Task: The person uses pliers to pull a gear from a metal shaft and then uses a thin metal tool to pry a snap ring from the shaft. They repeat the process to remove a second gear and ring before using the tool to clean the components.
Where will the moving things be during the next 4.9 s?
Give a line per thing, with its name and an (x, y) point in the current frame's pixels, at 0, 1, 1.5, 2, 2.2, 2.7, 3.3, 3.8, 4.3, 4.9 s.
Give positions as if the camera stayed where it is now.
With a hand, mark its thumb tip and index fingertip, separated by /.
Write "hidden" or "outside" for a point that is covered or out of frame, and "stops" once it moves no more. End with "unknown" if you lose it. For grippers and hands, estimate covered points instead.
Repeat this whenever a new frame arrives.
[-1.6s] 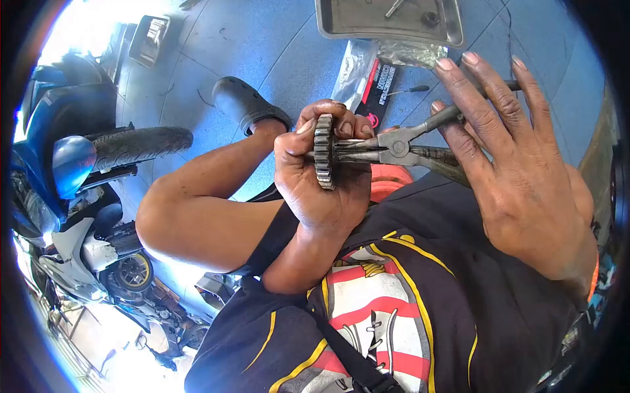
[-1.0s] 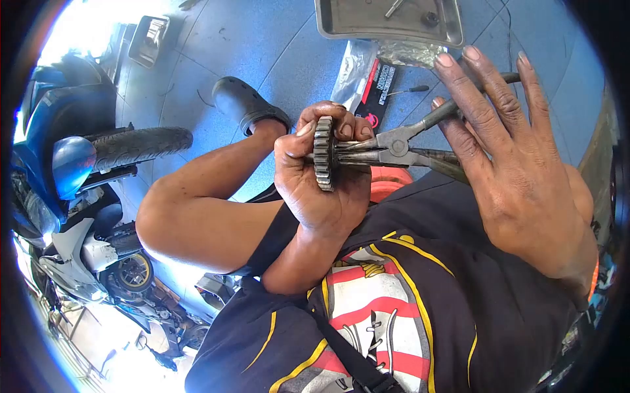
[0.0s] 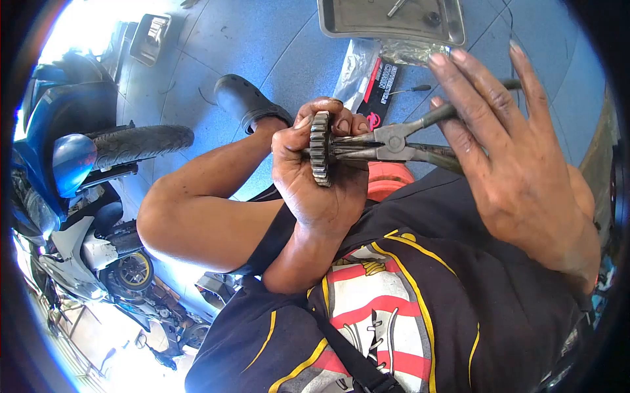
snap ring pliers: (408, 141) (407, 146) (401, 155) (401, 147) (400, 144) (402, 144) (405, 152) (406, 151) (401, 142) (398, 147)
left hand: (291, 131)/(322, 107) (292, 141)/(323, 112) (287, 133)/(316, 109) (297, 128)/(330, 105) (293, 127)/(326, 105) (294, 132)/(328, 109) (298, 131)/(336, 110) (296, 139)/(335, 109) (293, 145)/(327, 114) (290, 141)/(319, 114)
right hand: (475, 157)/(463, 108) (467, 168)/(462, 119) (461, 179)/(454, 139) (475, 169)/(469, 129) (483, 163)/(471, 124) (490, 171)/(471, 128) (496, 173)/(491, 136) (499, 171)/(491, 133) (493, 137)/(478, 108) (482, 154)/(474, 119)

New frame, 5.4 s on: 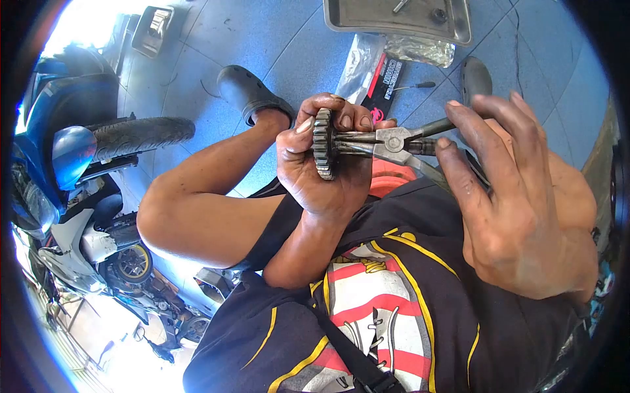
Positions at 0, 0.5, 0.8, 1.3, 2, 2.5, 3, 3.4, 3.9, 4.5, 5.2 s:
metal shaft with gear: (327, 144) (334, 152) (345, 149) (346, 151) (340, 161) (340, 165) (336, 165) (333, 168) (329, 166) (314, 166) (311, 172)
snap ring pliers: (407, 145) (415, 161) (425, 152) (425, 156) (420, 171) (421, 175) (419, 175) (417, 175) (410, 173) (399, 178) (399, 180)
left hand: (295, 133)/(327, 100) (303, 136)/(344, 110) (314, 130)/(357, 109) (316, 134)/(357, 111) (310, 144)/(353, 118) (310, 148)/(354, 122) (306, 149)/(349, 121) (302, 152)/(345, 124) (298, 149)/(338, 119) (284, 156)/(316, 116) (280, 160)/(320, 126)
right hand: (484, 199)/(468, 151) (509, 228)/(453, 170) (514, 206)/(461, 151) (505, 193)/(465, 153) (510, 237)/(457, 176) (510, 259)/(457, 182) (501, 237)/(461, 179) (501, 232)/(462, 175) (488, 237)/(448, 174) (476, 265)/(435, 192) (480, 244)/(440, 186)

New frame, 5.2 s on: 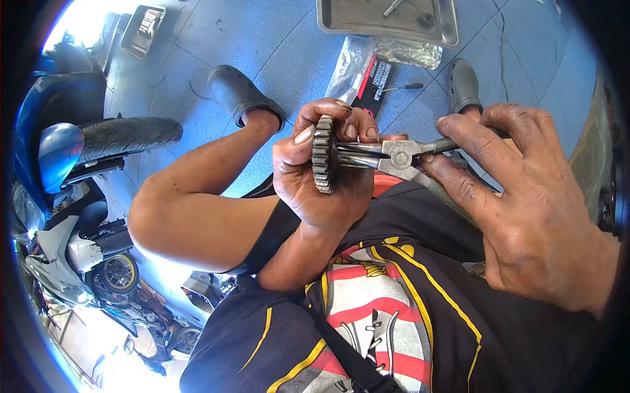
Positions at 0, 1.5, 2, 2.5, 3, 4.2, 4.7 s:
metal shaft with gear: (327, 154) (323, 152) (318, 158) (313, 161) (310, 164) (310, 165) (315, 161)
snap ring pliers: (412, 160) (400, 164) (393, 165) (388, 177) (383, 174) (385, 181) (385, 157)
left hand: (294, 143)/(337, 108) (288, 143)/(312, 108) (283, 147)/(305, 114) (278, 153)/(299, 116) (276, 156)/(296, 120) (278, 152)/(297, 118) (284, 149)/(302, 120)
right hand: (491, 216)/(453, 163) (487, 195)/(458, 141) (472, 200)/(451, 156) (451, 211)/(452, 180) (451, 225)/(446, 172) (463, 226)/(456, 186) (462, 183)/(458, 142)

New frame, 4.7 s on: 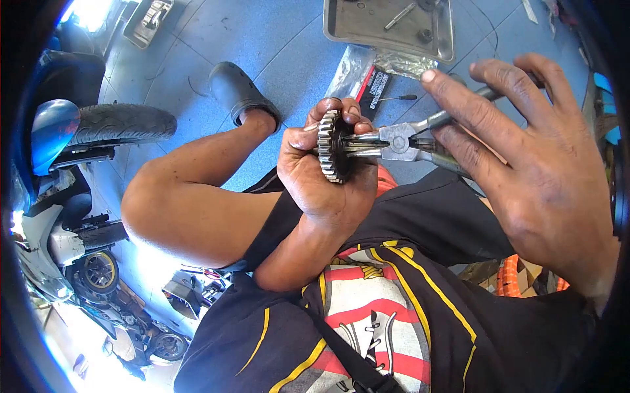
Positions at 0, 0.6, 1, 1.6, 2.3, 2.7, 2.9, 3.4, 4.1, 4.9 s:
metal shaft with gear: (337, 146) (335, 144) (329, 150) (323, 151) (327, 154) (331, 153) (333, 152) (338, 153) (331, 153) (330, 154)
left hand: (307, 134)/(329, 107) (308, 132)/(333, 105) (295, 140)/(318, 108) (290, 146)/(311, 112) (292, 148)/(313, 113) (299, 146)/(319, 112) (301, 143)/(323, 112) (310, 139)/(331, 111) (297, 142)/(320, 110) (299, 148)/(318, 112)
right hand: (475, 163)/(470, 130) (474, 148)/(468, 113) (479, 157)/(472, 108) (483, 175)/(463, 122) (495, 183)/(469, 124) (479, 186)/(463, 130) (481, 179)/(469, 126) (484, 167)/(474, 123) (481, 149)/(475, 119) (487, 160)/(479, 122)

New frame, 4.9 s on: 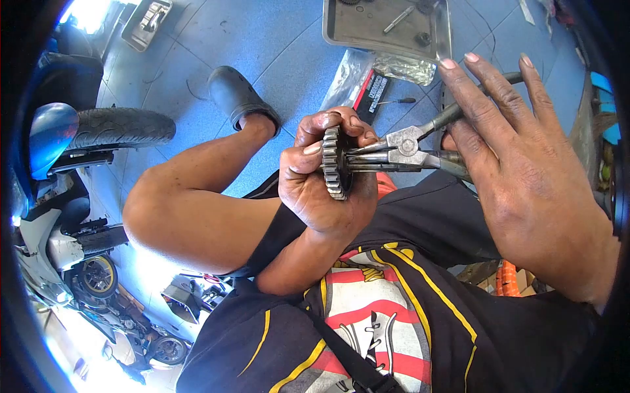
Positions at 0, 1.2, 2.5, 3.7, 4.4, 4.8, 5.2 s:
metal shaft with gear: (338, 162) (343, 163) (347, 132) (316, 93) (358, 95) (387, 119) (399, 143)
snap ring pliers: (417, 145) (420, 156) (538, 94) (465, 128) (398, 171) (398, 171) hidden
thin hook pick with black handle: (398, 101) (398, 101) (398, 101) (398, 101) (439, 106) (507, 121) (453, 168)
left hand: (306, 156)/(326, 121) (314, 153)/(330, 123) (306, 116)/(330, 100) (357, 133)/(327, 69) (408, 146)/(369, 80) (432, 179)/(392, 99) (442, 199)/(398, 120)
right hand: (489, 168)/(482, 131) (477, 182)/(471, 140) (527, 137)/(514, 104) (394, 136)/(403, 133) (405, 109)/(405, 100) (509, 133)/(493, 131) (461, 205)/(467, 176)

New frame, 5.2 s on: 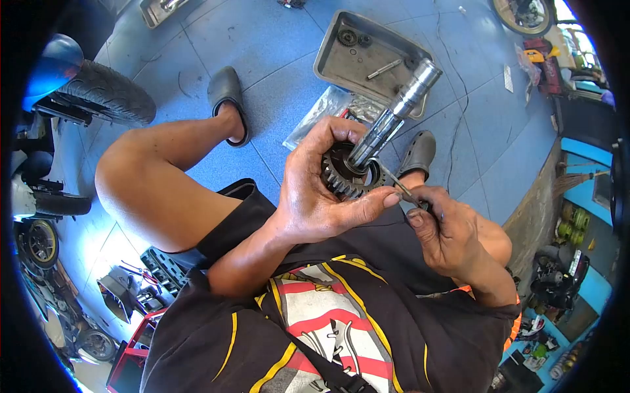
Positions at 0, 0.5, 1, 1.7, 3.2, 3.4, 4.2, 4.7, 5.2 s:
metal shaft with gear: (360, 157) (358, 160) (338, 151) (359, 139) (370, 147) (368, 147) (368, 148) (373, 154) (371, 153)
thin hook pick with black handle: (402, 188) (393, 186) (388, 184) (394, 164) (396, 169) (396, 169) (394, 173) stops
left hand: (390, 207)/(363, 140) (384, 196)/(360, 148) (352, 194)/(336, 131) (384, 185)/(356, 123) (387, 190)/(367, 127) (394, 188)/(369, 123) (400, 196)/(370, 123) (398, 191)/(374, 133) (381, 177)/(374, 130)
right hand: (406, 219)/(413, 196) (411, 210)/(411, 197) (408, 200)/(413, 177) (402, 178)/(408, 174) (407, 184)/(411, 184) (407, 184)/(412, 186) (404, 188)/(406, 188) (402, 189)/(400, 206) (400, 183)/(406, 217)

